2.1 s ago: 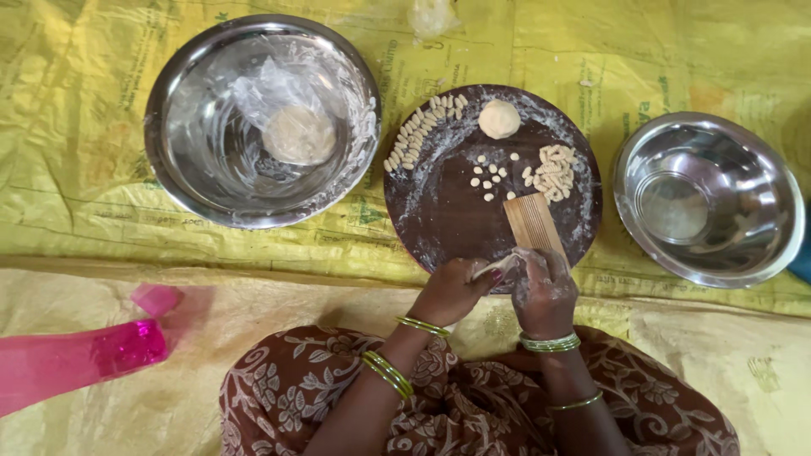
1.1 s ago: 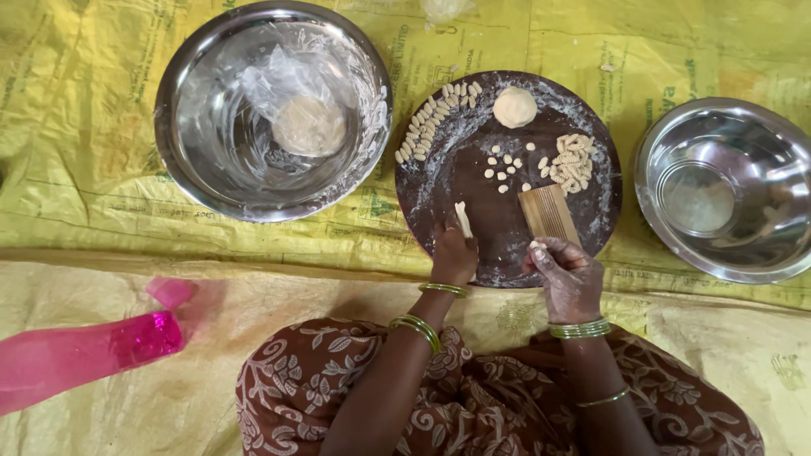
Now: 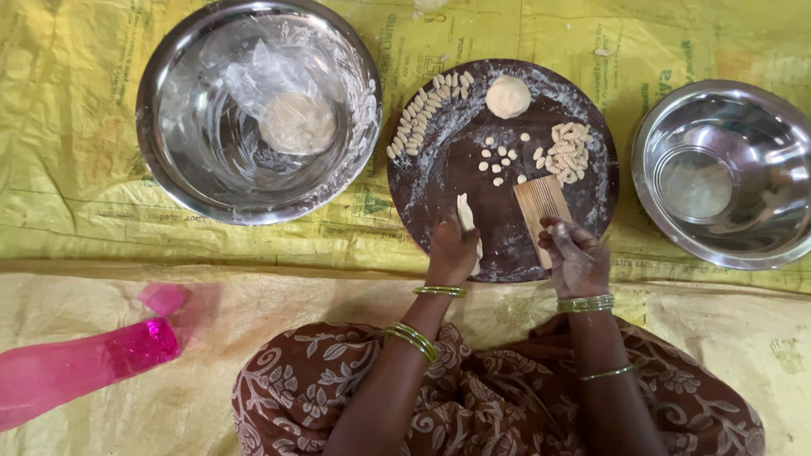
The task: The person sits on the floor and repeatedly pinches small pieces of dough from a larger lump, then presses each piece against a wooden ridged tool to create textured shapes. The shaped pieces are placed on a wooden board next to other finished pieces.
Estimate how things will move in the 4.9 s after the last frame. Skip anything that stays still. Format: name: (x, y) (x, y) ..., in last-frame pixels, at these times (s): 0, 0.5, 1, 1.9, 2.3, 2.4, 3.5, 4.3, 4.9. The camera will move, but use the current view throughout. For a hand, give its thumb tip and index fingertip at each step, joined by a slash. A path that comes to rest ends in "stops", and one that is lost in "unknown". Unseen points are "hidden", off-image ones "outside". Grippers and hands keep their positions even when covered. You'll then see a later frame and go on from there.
pale dough strip: (466, 219) (450, 214) (463, 216) (477, 262) (471, 262) (471, 264) (457, 274) (464, 241) (465, 238)
left hand: (475, 229)/(462, 229) (460, 228)/(439, 203) (472, 232)/(456, 216) (492, 237)/(489, 235) (492, 236)/(492, 236) (496, 238)/(495, 236) (492, 237)/(484, 231) stops
right hand: (555, 231)/(553, 224) (525, 235)/(521, 234) (540, 190)/(542, 191) (499, 257)/(498, 226) (501, 252)/(504, 233) (503, 247)/(508, 237) (546, 226)/(542, 215) (536, 222)/(536, 220) (536, 226)/(534, 216)

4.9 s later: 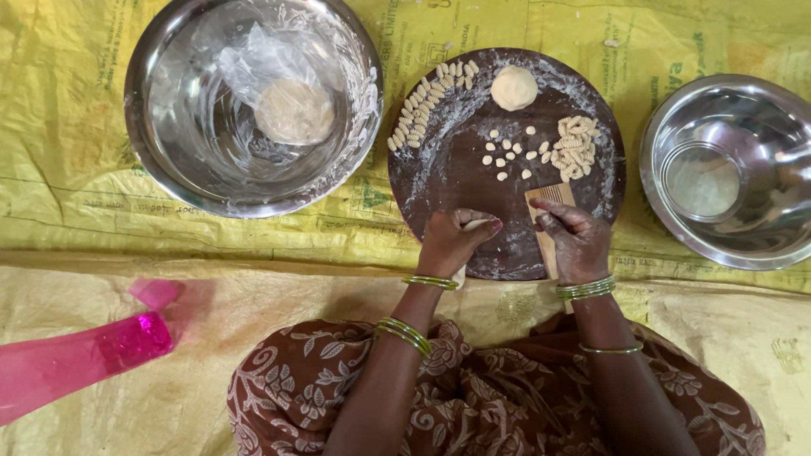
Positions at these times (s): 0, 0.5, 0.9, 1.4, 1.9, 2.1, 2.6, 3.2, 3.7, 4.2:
pale dough strip: (471, 228) (464, 214) (476, 217) (491, 258) (478, 282) (476, 294) (495, 309) (483, 254) (476, 240) (475, 237)
left hand: (499, 223)/(492, 219) (486, 205)/(481, 203) (500, 210)/(496, 207) (517, 236)/(515, 236) (521, 243)/(512, 244) (524, 254)/(520, 249) (535, 291)/(534, 286) (498, 210)/(493, 229) (491, 202)/(492, 222) (489, 204)/(488, 218)
right hand: (544, 216)/(542, 205) (530, 219)/(534, 218) (549, 178)/(550, 168) (517, 250)/(524, 229) (524, 247)/(533, 239) (531, 256)/(532, 248) (578, 299)/(578, 288) (689, 251)/(692, 233) (553, 217)/(560, 219) (550, 223)/(546, 210)

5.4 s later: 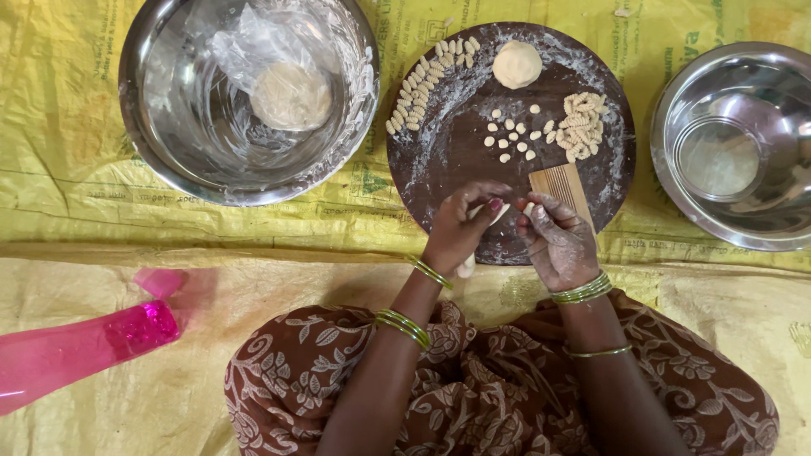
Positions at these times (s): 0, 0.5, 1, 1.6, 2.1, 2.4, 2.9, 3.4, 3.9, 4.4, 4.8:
pale dough strip: (492, 222) (488, 213) (462, 227) (473, 220) (471, 221) (473, 222) (478, 220) (481, 253) (489, 240) (489, 241) (481, 251)
left hand: (499, 204)/(503, 195) (516, 223)/(517, 207) (466, 180)/(464, 177) (471, 190)/(468, 179) (472, 191)/(472, 183) (473, 194)/(472, 187) (482, 195)/(484, 185) (508, 223)/(482, 191) (505, 216)/(502, 208) (504, 212)/(499, 211) (518, 224)/(509, 223)
right hand: (539, 211)/(534, 199) (532, 220)/(536, 210) (535, 219)/(532, 202) (538, 210)/(524, 205) (548, 206)/(535, 208) (536, 216)/(535, 204) (523, 203)/(529, 196) (511, 218)/(511, 208) (554, 199)/(551, 198) (512, 234)/(514, 214) (523, 214)/(529, 204)

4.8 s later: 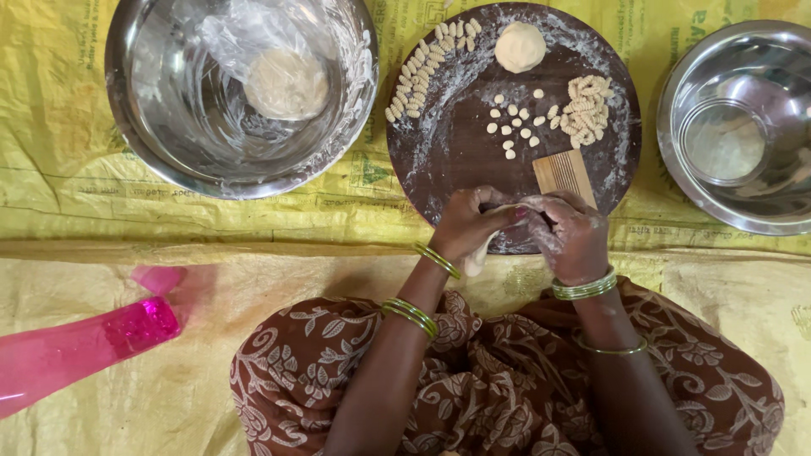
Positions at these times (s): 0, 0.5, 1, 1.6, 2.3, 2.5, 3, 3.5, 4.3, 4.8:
pale dough strip: (484, 243) (486, 246) (484, 232) (487, 231) (484, 235) (483, 235) (486, 232) (490, 225) (482, 242) (476, 233)
small dough piece: hidden (593, 183) (578, 193) (561, 197) (552, 202) (549, 192) hidden hidden hidden hidden
left hand: (522, 215)/(512, 214) (524, 224)/(518, 224) (512, 208)/(505, 204) (512, 210)/(504, 207) (513, 209)/(506, 207) (514, 208)/(506, 205) (511, 204)/(501, 202) (504, 193)/(504, 193) (519, 209)/(516, 204) (508, 192)/(505, 196)
right hand: (527, 204)/(533, 194) (599, 173)/(599, 168) (568, 189)/(568, 179) (558, 191)/(555, 183) (553, 193)/(551, 185) (567, 193)/(553, 185) (531, 225)/(526, 219) (560, 178)/(550, 172) (529, 207)/(536, 193) (575, 185)/(577, 177)

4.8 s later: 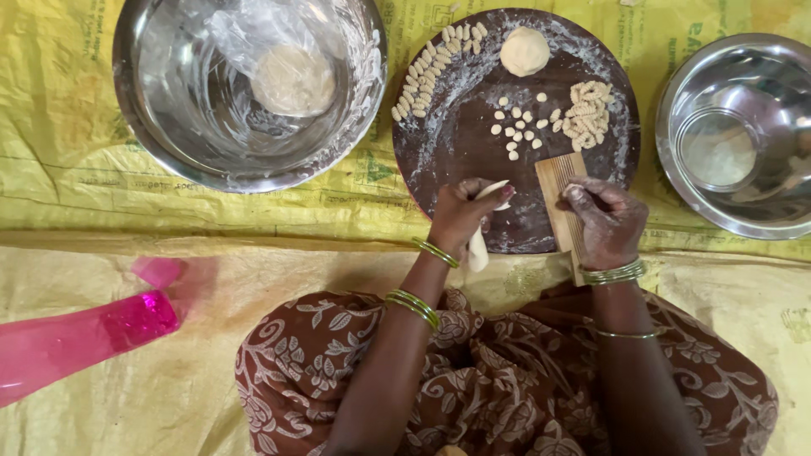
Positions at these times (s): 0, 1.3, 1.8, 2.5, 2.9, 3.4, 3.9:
pale dough strip: (479, 232) (488, 237) (489, 237) (489, 236) (487, 236) (486, 238) (497, 224)
left hand: (510, 191)/(507, 196) (522, 209)/(513, 215) (521, 210)/(513, 214) (523, 209)/(513, 215) (521, 207)/(510, 219) (519, 203)/(511, 207) (515, 198)/(512, 202)
right hand: (577, 185)/(579, 177) (548, 196)/(548, 192) (546, 195)/(547, 189) (550, 194)/(547, 191) (562, 194)/(562, 188) (531, 217)/(534, 214) (558, 192)/(555, 179)

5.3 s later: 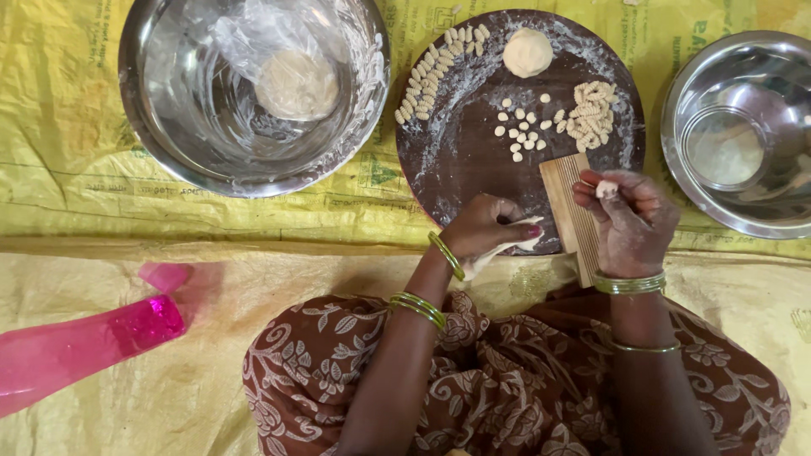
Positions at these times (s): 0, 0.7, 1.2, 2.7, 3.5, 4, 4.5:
pale dough strip: (499, 247) (498, 244) (495, 232) (510, 207) (488, 225) stops
small dough piece: (606, 189) (597, 194) hidden hidden (541, 202) (544, 206) hidden
left hand: (541, 234)/(522, 238) (536, 229)/(518, 231) (523, 199)/(510, 207) (534, 213)/(527, 200) (497, 184)/(498, 180) stops
right hand: (609, 180)/(612, 169) (605, 188)/(588, 196) (562, 200)/(555, 201) (553, 209)/(553, 192) (554, 209)/(552, 190) (556, 206)/(545, 200) (549, 206)/(548, 185)

